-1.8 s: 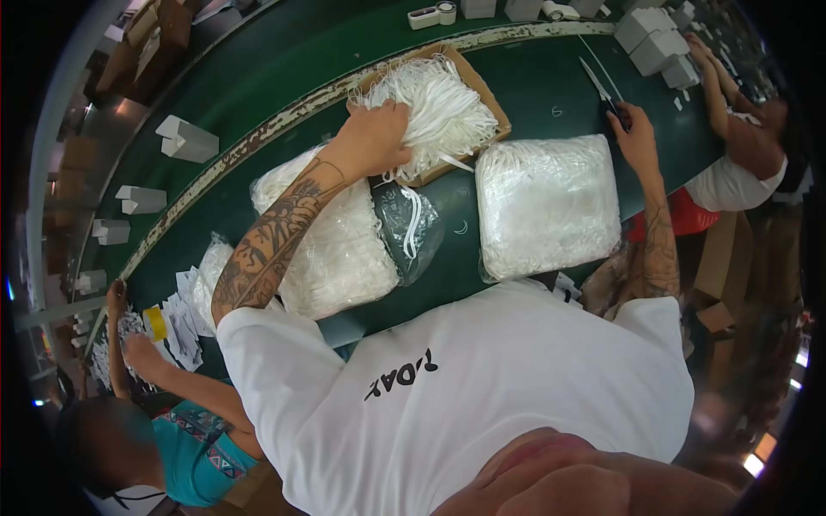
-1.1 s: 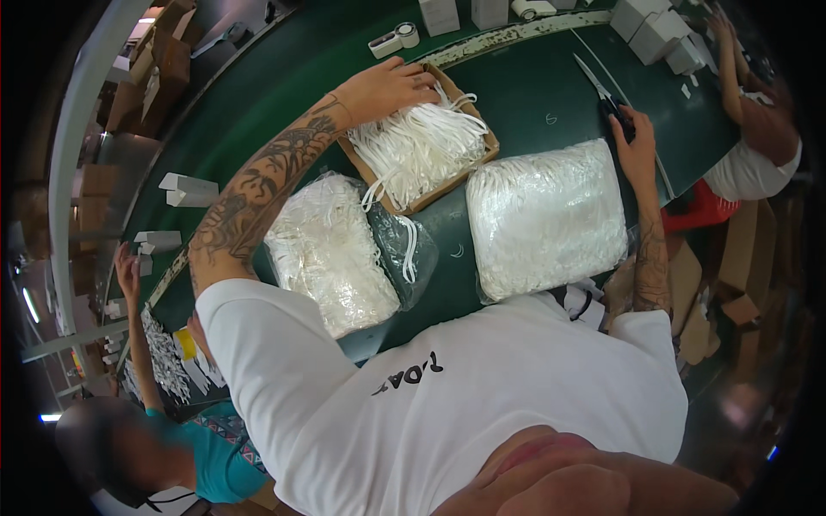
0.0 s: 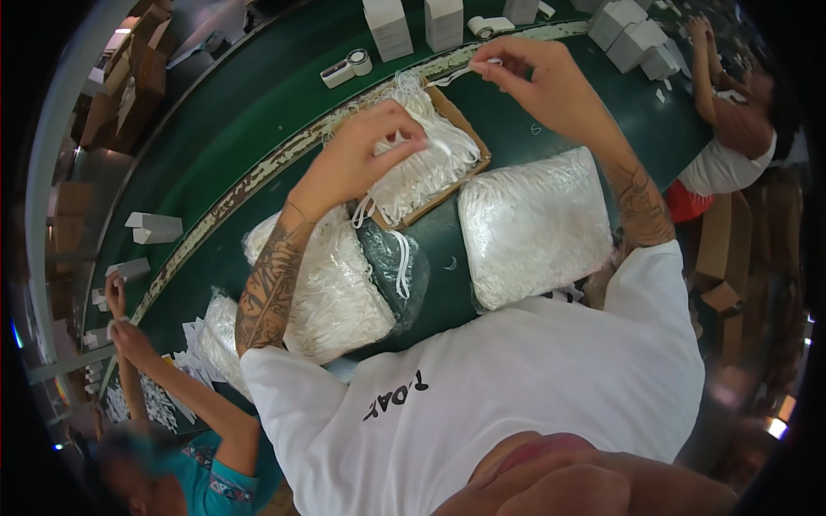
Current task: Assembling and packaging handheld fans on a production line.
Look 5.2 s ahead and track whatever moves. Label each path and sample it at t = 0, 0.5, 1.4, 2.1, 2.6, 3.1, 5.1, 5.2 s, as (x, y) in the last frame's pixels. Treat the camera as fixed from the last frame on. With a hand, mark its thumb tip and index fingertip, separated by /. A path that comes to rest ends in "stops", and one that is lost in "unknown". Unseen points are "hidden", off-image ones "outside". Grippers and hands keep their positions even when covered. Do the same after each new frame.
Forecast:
white handheld fan: (346, 68) (346, 68) (346, 68) (346, 68) (217, 101) (267, 67) hidden hidden
white handheld fan: (490, 26) (490, 26) (490, 26) (490, 26) (419, 48) (398, 46) hidden hidden
white lanyard: (432, 142) (342, 7) hidden hidden hidden hidden hidden hidden
white lanyard: (458, 74) (460, 29) (435, 36) outside hidden hidden hidden hidden
left hand: (416, 153)/(417, 144) (325, 2)/outside (428, 104)/(429, 96) (274, 105)/(255, 89) (234, 98)/(231, 89) (292, 68)/(279, 55) (384, 89)/(383, 93) (383, 89)/(382, 92)
right hand: (482, 71)/(480, 61) outside outside outside (449, 48)/(432, 33) (416, 57)/(413, 36) (445, 84)/(446, 86) (446, 81)/(446, 82)

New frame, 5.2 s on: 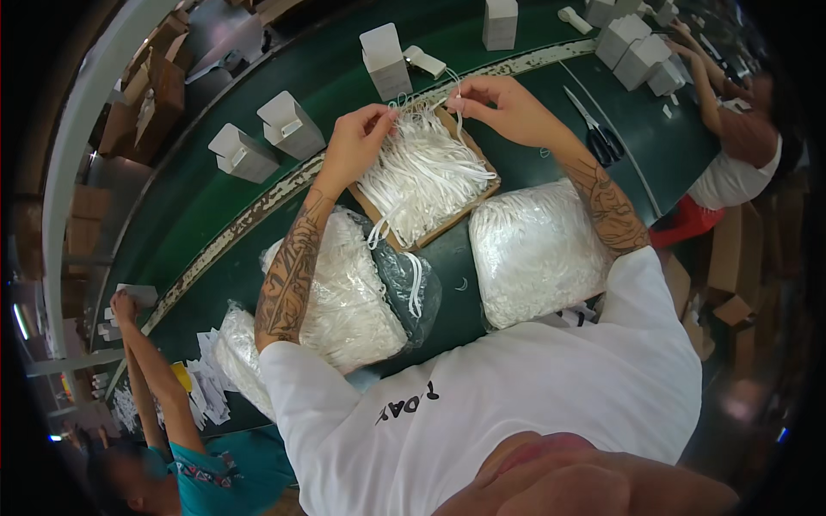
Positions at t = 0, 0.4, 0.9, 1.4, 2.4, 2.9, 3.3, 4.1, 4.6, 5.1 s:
white handheld fan: (425, 61) (425, 61) (397, 72) (382, 79) (312, 101) hidden hidden hidden hidden hidden
white handheld fan: (573, 19) (573, 19) (573, 19) (573, 19) (573, 19) (521, 28) (500, 26) (365, 31) hidden hidden
white lanyard: (458, 110) (503, 67) outside hidden hidden hidden hidden hidden hidden hidden
white lanyard: (398, 110) (406, 102) (430, 89) (318, 61) hidden hidden hidden hidden hidden hidden
left hand: (395, 116)/(394, 118) (412, 109)/(404, 90) (421, 85)/(422, 78) (319, 68)/(313, 56) (329, 117)/(311, 102) (329, 112)/(278, 85) (386, 86)/(344, 42) (384, 89)/(366, 66) (355, 87)/(337, 71) (321, 69)/(283, 57)
right hand: (455, 108)/(455, 109) (508, 49)/(498, 44) outside (390, 92)/(404, 71) (306, 97)/(323, 69) (525, 40)/(536, 27) (505, 19)/(513, 15) (366, 78)/(370, 46) (387, 84)/(394, 74) (428, 138)/(433, 126)

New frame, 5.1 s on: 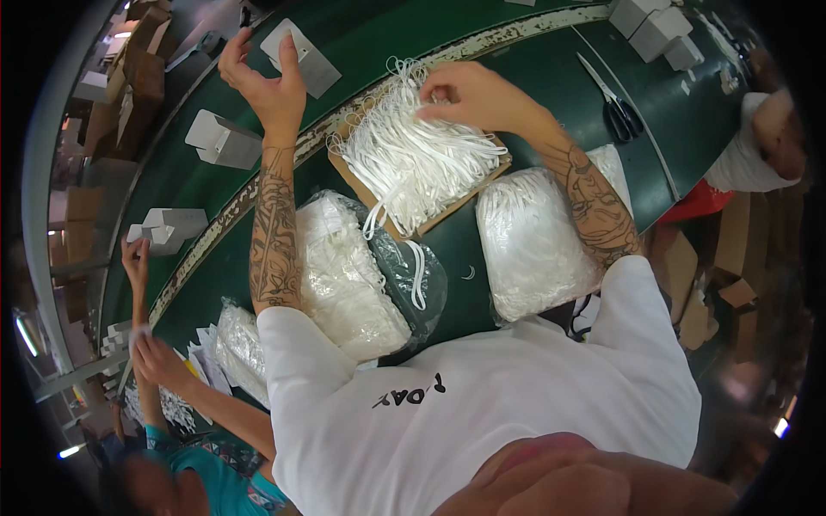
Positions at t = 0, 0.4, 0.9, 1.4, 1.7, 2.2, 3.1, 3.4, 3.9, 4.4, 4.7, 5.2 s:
white lanyard: hidden hidden hidden hidden (412, 93) (350, 60) (320, 76) (319, 90) outside hidden hidden hidden
white lanyard: hidden hidden hidden hidden hidden hidden (422, 69) (427, 63) (497, 20) (466, 5) (459, 2) outside
left hand: (294, 40)/(248, 32) (401, 99)/(394, 79) (404, 105)/(401, 86) (420, 107)/(408, 92) (413, 104)/(408, 93) (322, 60)/(323, 55) (284, 74)/(288, 64) (290, 88)/(293, 83) outside outside (452, 116)/(453, 113) (427, 175)/(415, 142)
right hand: (424, 109)/(430, 95) (427, 99)/(427, 97) (439, 89)/(434, 89) (441, 84)/(433, 86) (425, 105)/(420, 105) (410, 96)/(410, 87) (414, 89)/(407, 73) (434, 59)/(420, 52) outside outside outside outside

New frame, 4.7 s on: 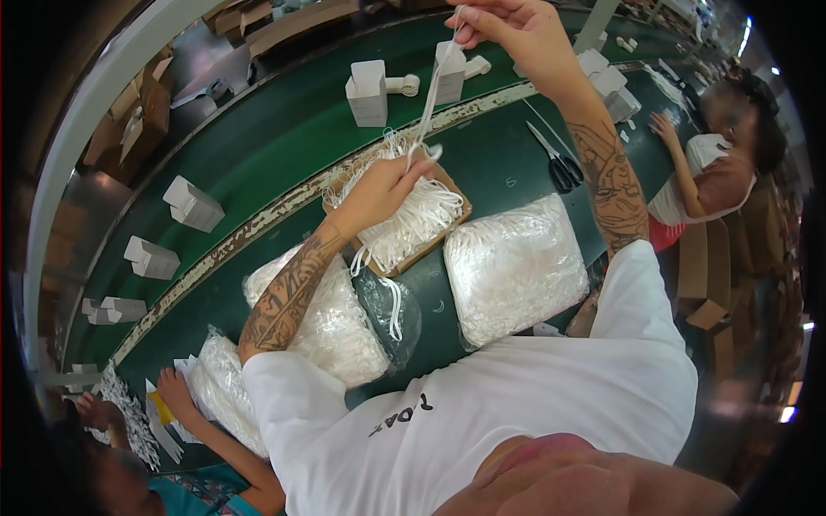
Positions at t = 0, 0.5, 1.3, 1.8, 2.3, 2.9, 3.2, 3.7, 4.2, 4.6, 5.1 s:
white handheld fan: (401, 85) (401, 85) (344, 102) (362, 54) (263, 114) (217, 154) (198, 172) (186, 167) (149, 206) (137, 211) (141, 178)
white handheld fan: (476, 67) (476, 67) (476, 67) (476, 67) (476, 67) (476, 67) (428, 80) (380, 97) (353, 108) (363, 89) (192, 157)
white lanyard: (435, 84) (462, 35) (427, 131) (445, 135) (460, 108) (366, 58) (354, 75) (326, 78) hidden hidden hidden
left hand: (427, 173)/(427, 172) (406, 223)/(396, 196) (374, 107)/(368, 100) (355, 68)/(348, 47) (258, 113)/(265, 91) (262, 167)/(245, 151) (260, 176)/(243, 164) (233, 180)/(222, 165) (226, 190)/(222, 177) (226, 183)/(216, 170) (164, 165)/(140, 150)
right hand: (468, 12)/(454, 3) outside (475, 67)/(464, 52) (427, 109)/(442, 104) (441, 80)/(436, 76) (376, 67)/(372, 58) (366, 83)/(362, 78) (336, 81)/(332, 72) (396, 108)/(374, 91) (377, 95)/(385, 71) (278, 105)/(297, 64)

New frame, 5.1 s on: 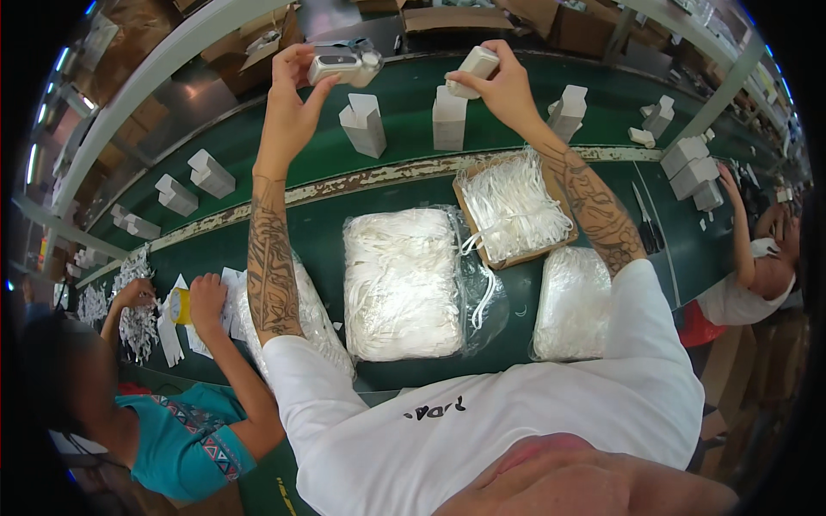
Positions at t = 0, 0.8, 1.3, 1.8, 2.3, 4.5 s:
white handheld fan: (343, 66) (333, 116) hidden hidden hidden hidden
white handheld fan: (472, 71) (425, 123) hidden hidden hidden hidden
white handheld fan: (554, 108) (554, 108) (554, 108) (554, 108) (554, 108) (452, 83)
left hand: (336, 76)/(318, 50) (336, 122)/(331, 109) (326, 131)/(320, 123) (523, 207)/(521, 180) (524, 172)/(517, 171) (444, 84)/(428, 66)
right hand: (453, 80)/(477, 53) (420, 137)/(422, 117) (527, 197)/(533, 183) (539, 199)/(538, 189) (531, 215)/(533, 204) (530, 206)/(530, 195)

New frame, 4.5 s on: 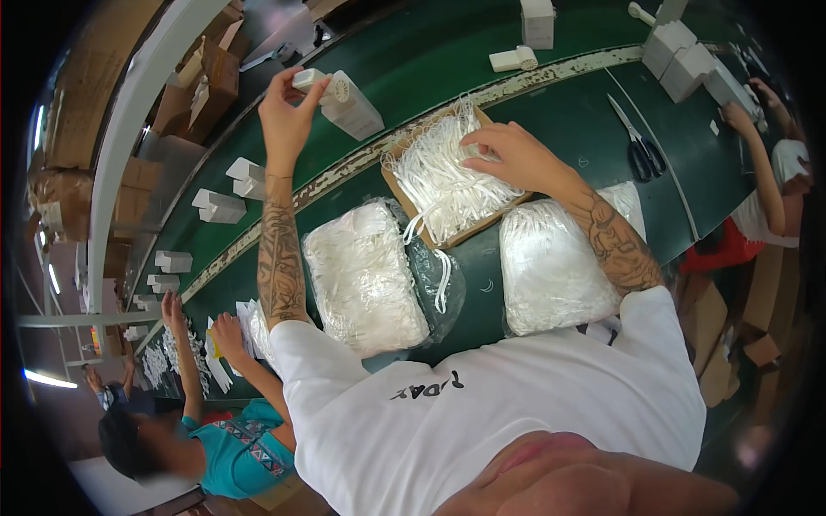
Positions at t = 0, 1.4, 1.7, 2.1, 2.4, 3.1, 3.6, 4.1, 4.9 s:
white handheld fan: (514, 59) (514, 59) (514, 59) (418, 90) (375, 28) (348, 77) (374, 156) (396, 163) (399, 163)
small white carton: (351, 107) (351, 107) (351, 107) (341, 165) (324, 145) (269, 138) stops
white lanyard: (465, 152) outside hidden hidden hidden hidden hidden hidden hidden
left hand: (328, 80)/(308, 69) (445, 173)/(436, 127) (401, 205)/(376, 141) (384, 195)/(371, 157) (345, 153)/(340, 130) (370, 119)/(351, 86) (430, 171)/(423, 133) (436, 176)/(426, 141) (440, 180)/(426, 136)
right hand: (473, 166)/(472, 152) outside (471, 8)/outside (450, 97)/(437, 75) (431, 11)/outside (449, 66)/(443, 27) (439, 178)/(425, 167) (453, 175)/(435, 163) (456, 170)/(445, 152)

